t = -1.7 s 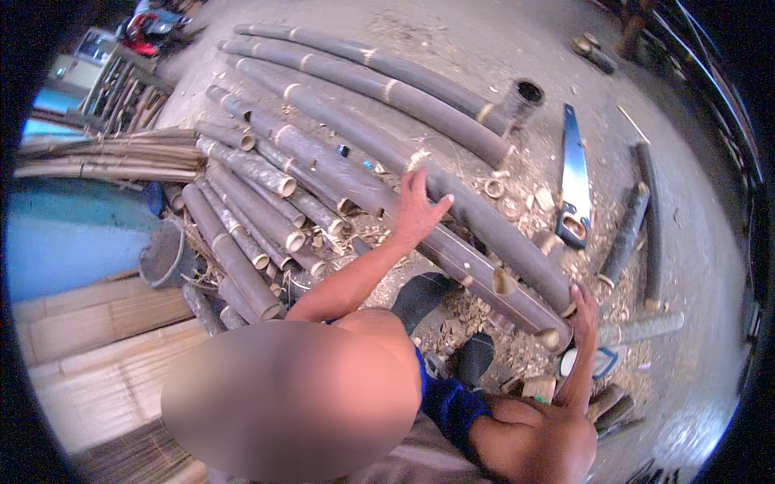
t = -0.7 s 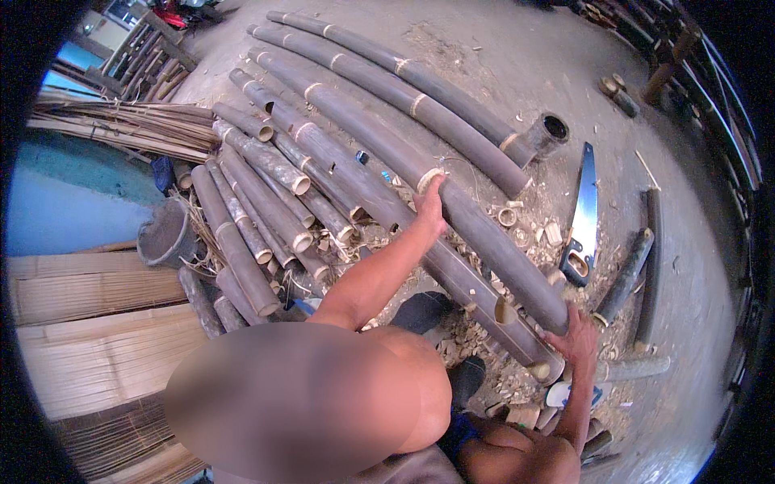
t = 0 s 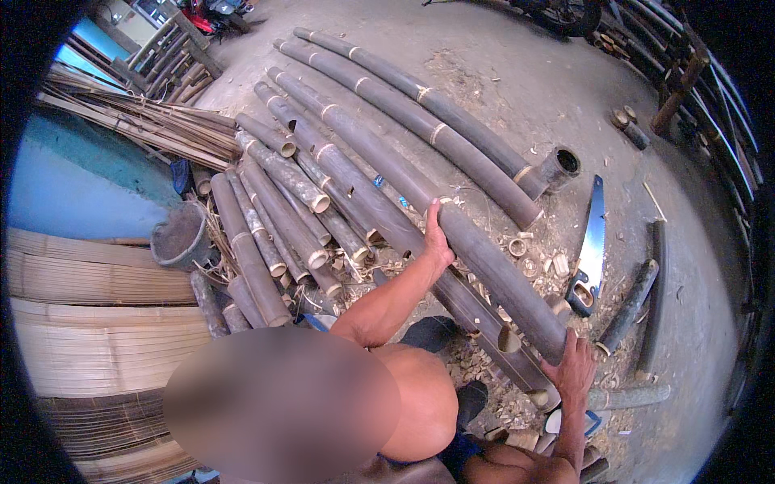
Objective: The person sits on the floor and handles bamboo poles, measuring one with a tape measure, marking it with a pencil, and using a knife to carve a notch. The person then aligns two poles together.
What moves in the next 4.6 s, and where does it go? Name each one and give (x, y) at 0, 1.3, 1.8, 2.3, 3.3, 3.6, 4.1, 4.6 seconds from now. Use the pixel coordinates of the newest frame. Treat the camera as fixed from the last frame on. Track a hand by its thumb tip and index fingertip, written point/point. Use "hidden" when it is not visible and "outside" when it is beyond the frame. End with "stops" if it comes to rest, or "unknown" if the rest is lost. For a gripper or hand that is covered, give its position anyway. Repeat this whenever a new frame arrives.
long plain bamboo pole: (424, 196) (409, 189) (424, 192) (434, 196) (434, 198) (436, 196) (431, 203) (431, 203)
bamboo pole with cut holes: (398, 230) (398, 230) (398, 230) (398, 230) (398, 230) (398, 230) (398, 230) (408, 217)
left hand: (436, 199)/(455, 206) (425, 203)/(446, 205) (453, 199)/(446, 214) (471, 207)/(452, 221) (466, 270)/(495, 245) (462, 266)/(491, 242) (465, 275)/(491, 248) (471, 276)/(491, 247)
right hand: (546, 362)/(573, 329) (536, 365)/(544, 333) (535, 363)/(557, 325) (541, 357)/(571, 321) (537, 349)/(557, 327) (569, 367)/(587, 368) (560, 388)/(563, 379) (566, 386)/(559, 375)

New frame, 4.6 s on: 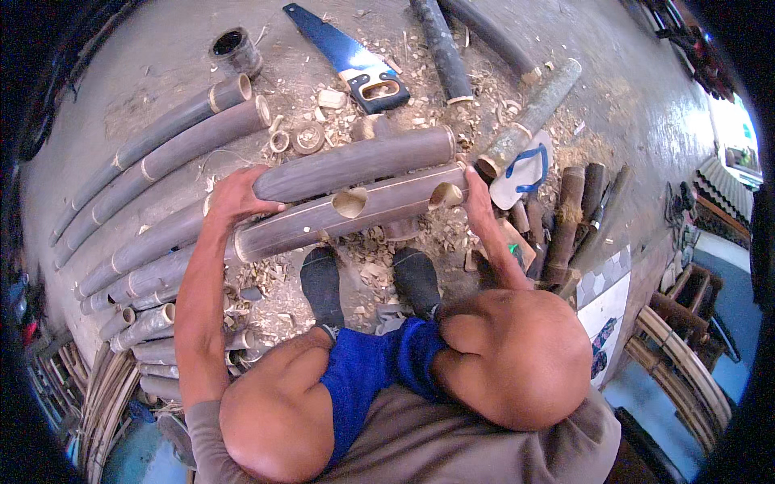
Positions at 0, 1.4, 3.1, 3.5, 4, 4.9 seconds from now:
long plain bamboo pole: (189, 221) (192, 215) (195, 197) (197, 201) (191, 207) (190, 207)
bamboo pole with cut holes: (182, 264) (180, 262) (209, 234) (191, 247) (168, 259) (169, 258)
left hand: (279, 210)/(268, 169) (286, 198)/(269, 161) (302, 182)/(276, 150) (288, 190)/(264, 149) (270, 194)/(253, 151) (275, 194)/(255, 153)
right hand: (471, 167)/(456, 163) (467, 162)/(457, 157) (470, 156)/(473, 146) (448, 167)/(455, 144) (434, 167)/(446, 144) (437, 167)/(442, 145)

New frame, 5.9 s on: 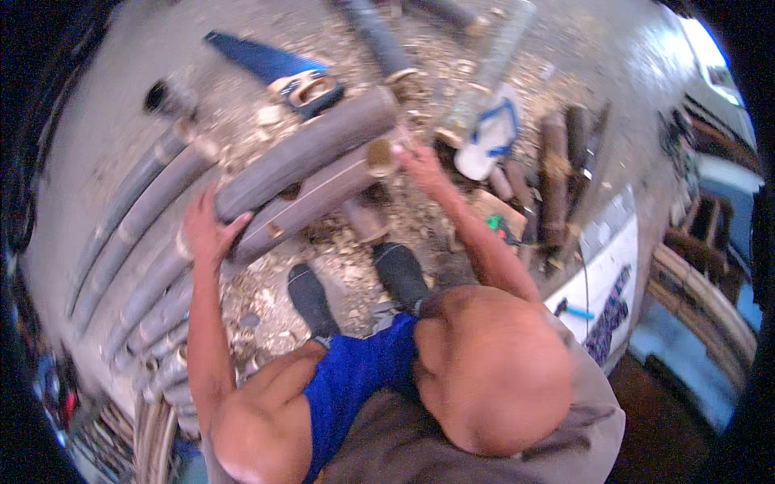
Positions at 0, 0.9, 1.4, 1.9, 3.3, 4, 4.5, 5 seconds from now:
bamboo pole with cut holes: (177, 299) (186, 290) (186, 290) (186, 290) (183, 294) (192, 293) (187, 294) (177, 299)
wooden-handled knife with broad blade: (519, 186) (502, 194) (549, 192) (462, 164) hidden hidden hidden hidden
left hand: (247, 217)/(214, 184) (251, 209)/(216, 189) (255, 211)/(220, 189) (255, 210)/(219, 188) (258, 210)/(220, 185) (264, 212)/(227, 182) stops
right hand: (394, 149)/(395, 131) (427, 293)/(431, 253) (528, 169)/(531, 169) (443, 147)/(458, 146) (410, 131)/(407, 121) (424, 127)/(415, 127) (426, 123)/(418, 120) (419, 128)/(415, 118)

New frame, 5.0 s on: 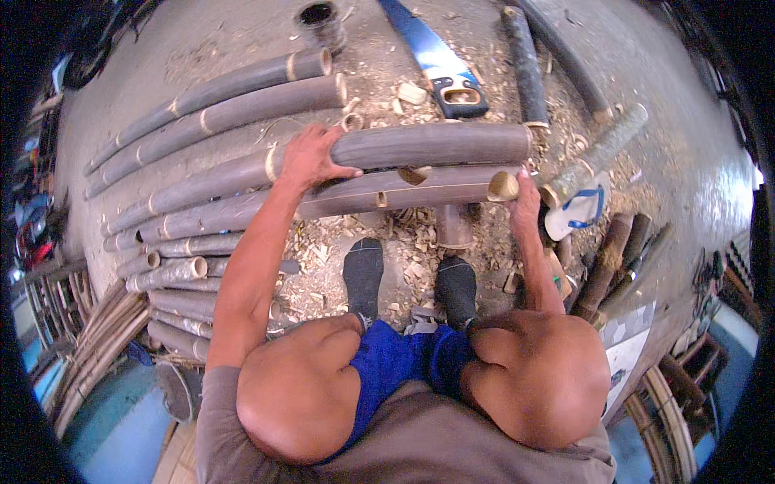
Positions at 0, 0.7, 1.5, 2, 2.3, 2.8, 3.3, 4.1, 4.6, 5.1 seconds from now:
bamboo pole with cut holes: (235, 213) (233, 216) (225, 224) (223, 226) (247, 212) stops
wooden-handled knife with broad blade: hidden hidden (523, 230) (523, 230) (514, 209) (561, 261) (476, 244) (408, 209) stops
left hand: (356, 176)/(342, 133) (345, 175)/(332, 131) (336, 179)/(323, 126) (337, 181)/(321, 130) (353, 180)/(325, 132) (385, 173)/(350, 129) (386, 170)/(358, 125) (386, 171)/(367, 126) stops
right hand: (521, 173)/(518, 163) (508, 173)/(500, 167) (500, 173)/(503, 154) (496, 174)/(502, 155) (513, 205)/(527, 188) (559, 235)/(568, 222) (476, 262)/(482, 241) (400, 207)/(412, 216) stops

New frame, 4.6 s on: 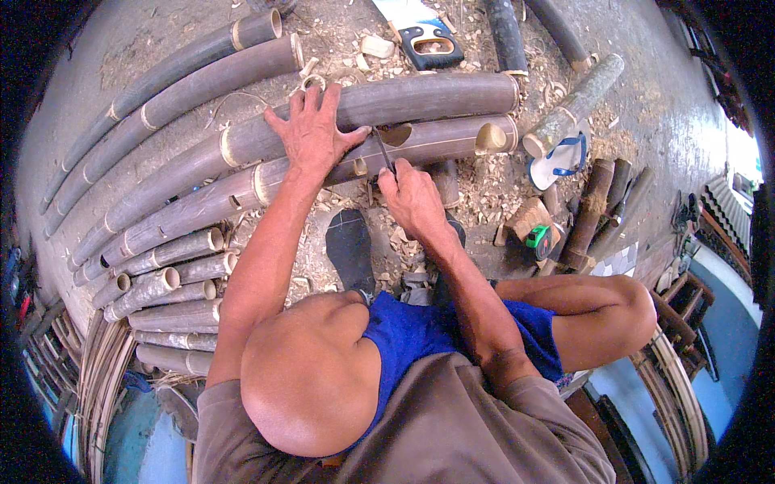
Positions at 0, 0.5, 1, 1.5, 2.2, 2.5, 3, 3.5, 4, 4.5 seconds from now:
wooden-handled knife with broad blade: (391, 171) (390, 166) (398, 147) (419, 165) (433, 160) (508, 174) (499, 197) stops
left hand: (360, 133)/(335, 86) (355, 132)/(335, 87) (356, 129)/(337, 82) (358, 129)/(336, 82) (359, 128)/(334, 83) (353, 128)/(329, 82) (354, 129)/(333, 83) (353, 126)/(327, 82) (347, 124)/(324, 79) (354, 127)/(326, 80)
right hand: (382, 172)/(395, 177) (382, 166)/(394, 172) (393, 149)/(407, 148) (412, 166)/(421, 173) (434, 157)/(437, 168) (508, 161)/(506, 168) (545, 189)/(554, 192) (567, 199)/(565, 204) (562, 185)/(562, 187) (639, 185)/(640, 180)

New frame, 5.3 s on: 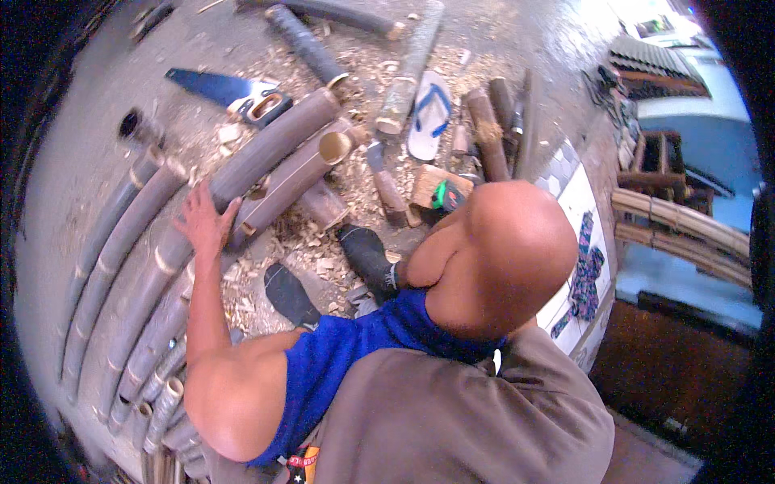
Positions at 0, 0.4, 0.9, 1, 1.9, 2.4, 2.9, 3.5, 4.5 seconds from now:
wooden-handled knife with curved blade: hidden hidden (402, 148) (355, 178) (292, 216) (298, 200) (303, 201) (311, 194) (303, 191)
right hand: (440, 227)/(448, 200) (558, 229)/(559, 205) (428, 152)/(420, 147) (349, 172)/(350, 171) (282, 218)/(292, 214) (284, 193)/(292, 186) (294, 197)/(304, 195) (299, 192)/(313, 195) (291, 184)/(305, 182)

